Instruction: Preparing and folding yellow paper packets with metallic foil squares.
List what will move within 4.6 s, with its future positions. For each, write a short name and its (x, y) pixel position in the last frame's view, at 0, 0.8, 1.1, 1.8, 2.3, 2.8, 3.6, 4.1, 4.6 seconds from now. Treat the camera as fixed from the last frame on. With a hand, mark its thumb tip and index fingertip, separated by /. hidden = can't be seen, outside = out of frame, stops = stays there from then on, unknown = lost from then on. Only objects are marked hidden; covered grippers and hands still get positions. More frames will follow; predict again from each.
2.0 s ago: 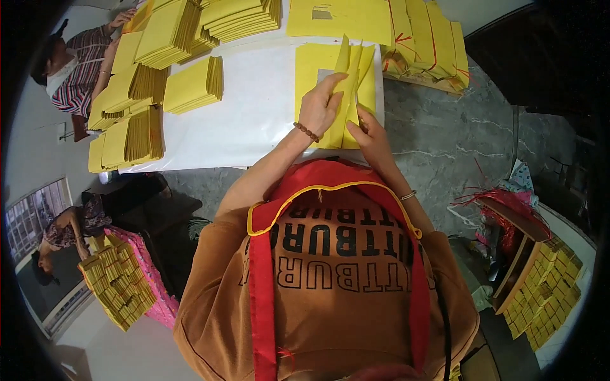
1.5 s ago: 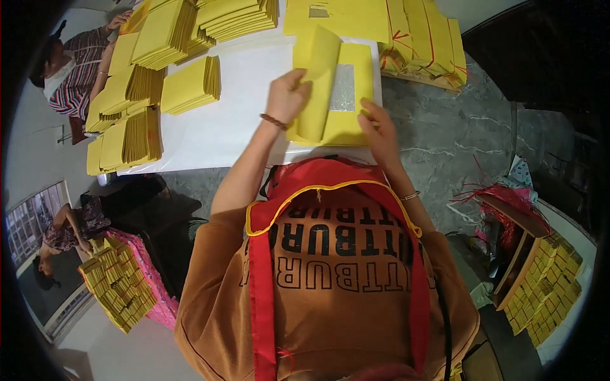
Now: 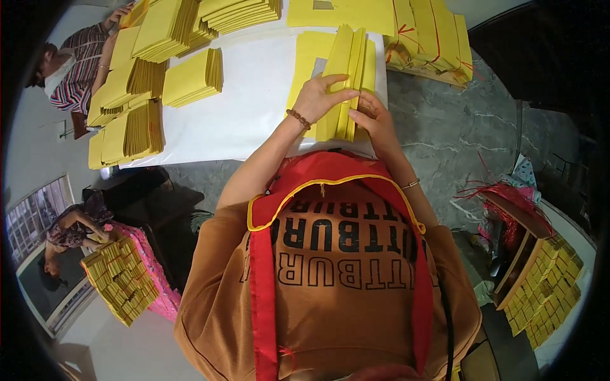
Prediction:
left hand: (354, 94)/(343, 79) (315, 87)/(322, 74) (350, 89)/(340, 82) (356, 92)/(345, 78) (355, 94)/(346, 79) (353, 97)/(346, 80) (348, 95)/(345, 83) (339, 95)/(333, 96) (339, 94)/(332, 95)
right hand: (351, 111)/(354, 93) (369, 103)/(362, 94) (352, 106)/(348, 93) (352, 109)/(348, 96) (353, 110)/(349, 95) (354, 110)/(350, 94) (356, 111)/(350, 95) (359, 116)/(354, 100) (364, 109)/(364, 99)

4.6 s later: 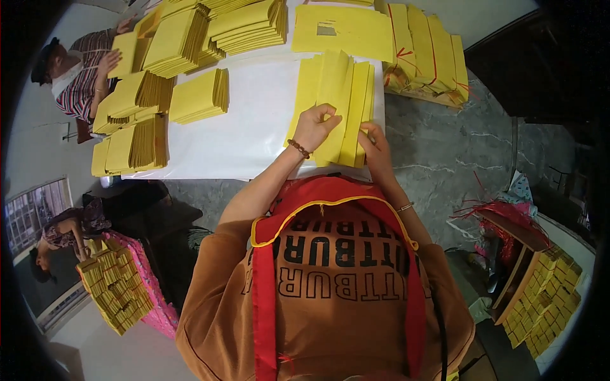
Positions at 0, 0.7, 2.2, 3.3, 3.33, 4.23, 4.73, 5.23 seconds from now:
left hand: (339, 119)/(332, 120) (337, 113)/(339, 118) (335, 118)/(338, 109) (336, 118)/(338, 106) (335, 118)/(336, 104) (341, 110)/(336, 99) (330, 111)/(327, 90) (364, 120)/(351, 100)

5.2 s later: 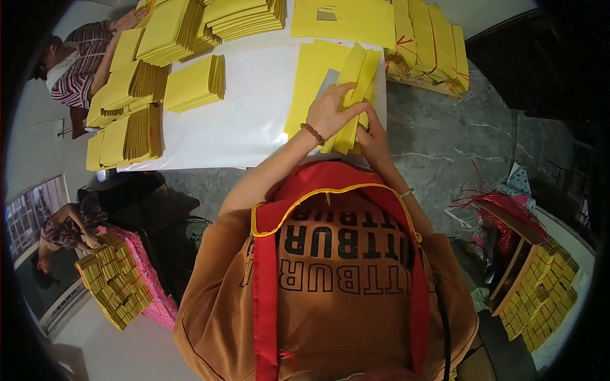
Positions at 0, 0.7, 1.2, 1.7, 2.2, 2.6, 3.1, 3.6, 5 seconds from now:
left hand: (366, 106)/(352, 85) (349, 101)/(347, 96) (344, 100)/(345, 86) (364, 110)/(351, 90) (341, 104)/(342, 89) (338, 103)/(338, 70) (343, 105)/(350, 92) (357, 106)/(349, 91) (343, 107)/(347, 89)
right hand: (357, 124)/(360, 101) (356, 124)/(358, 105) (356, 124)/(356, 105) (357, 125)/(356, 106) (356, 125)/(357, 104) (356, 124)/(357, 105) (356, 123)/(357, 104) (351, 125)/(354, 106) (368, 111)/(357, 107)

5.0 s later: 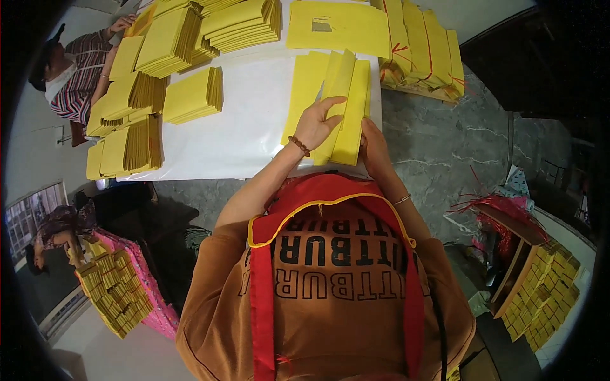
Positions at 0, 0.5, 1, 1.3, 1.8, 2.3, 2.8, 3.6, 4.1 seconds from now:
left hand: (339, 118)/(342, 100) (336, 117)/(344, 100) (339, 116)/(342, 104) (340, 117)/(343, 104) (343, 118)/(342, 104) (338, 117)/(332, 85) (332, 117)/(333, 89) (330, 110)/(326, 87) (331, 117)/(341, 95)
right hand: (363, 121)/(352, 118) (362, 122)/(353, 119) (361, 120)/(349, 119) (362, 120)/(350, 119) (362, 120)/(348, 119) (357, 119)/(347, 117) (357, 116)/(353, 104) (355, 116)/(342, 114) (349, 122)/(342, 117)

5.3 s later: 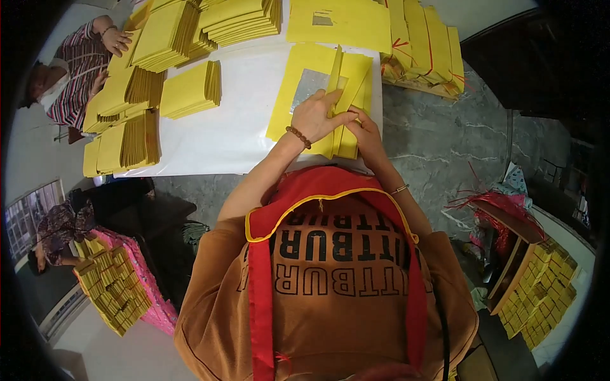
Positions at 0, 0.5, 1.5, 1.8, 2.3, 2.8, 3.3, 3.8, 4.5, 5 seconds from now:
left hand: (353, 117)/(337, 93) (349, 117)/(337, 93) (341, 115)/(337, 96) (325, 105)/(322, 101) (333, 107)/(326, 108) (350, 117)/(337, 110) (342, 114)/(336, 107) (336, 111)/(336, 113) (337, 112)/(338, 113) (343, 119)/(338, 109)
right hand: (347, 118)/(343, 109) (346, 121)/(342, 110) (349, 115)/(342, 108) (347, 120)/(342, 120) (349, 123)/(346, 125) (349, 123)/(345, 126) (347, 120)/(343, 119) (348, 120)/(344, 113) stops

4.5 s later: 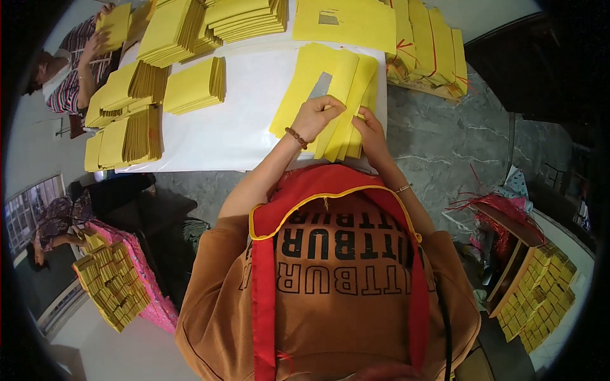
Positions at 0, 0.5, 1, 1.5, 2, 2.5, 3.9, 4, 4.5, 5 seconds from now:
yellow paper sheets with silver foil squares: (341, 104) (342, 103) (341, 103) (340, 104) (339, 103) (341, 103) (327, 101) stops
left hand: (341, 111)/(343, 112) (348, 118)/(343, 108) (348, 120)/(343, 107) (338, 114)/(338, 114) (335, 110)/(334, 110) (340, 115)/(332, 114) (283, 116)/(280, 103) (283, 117)/(280, 104) (273, 122)/(274, 112) (350, 111)/(339, 92)

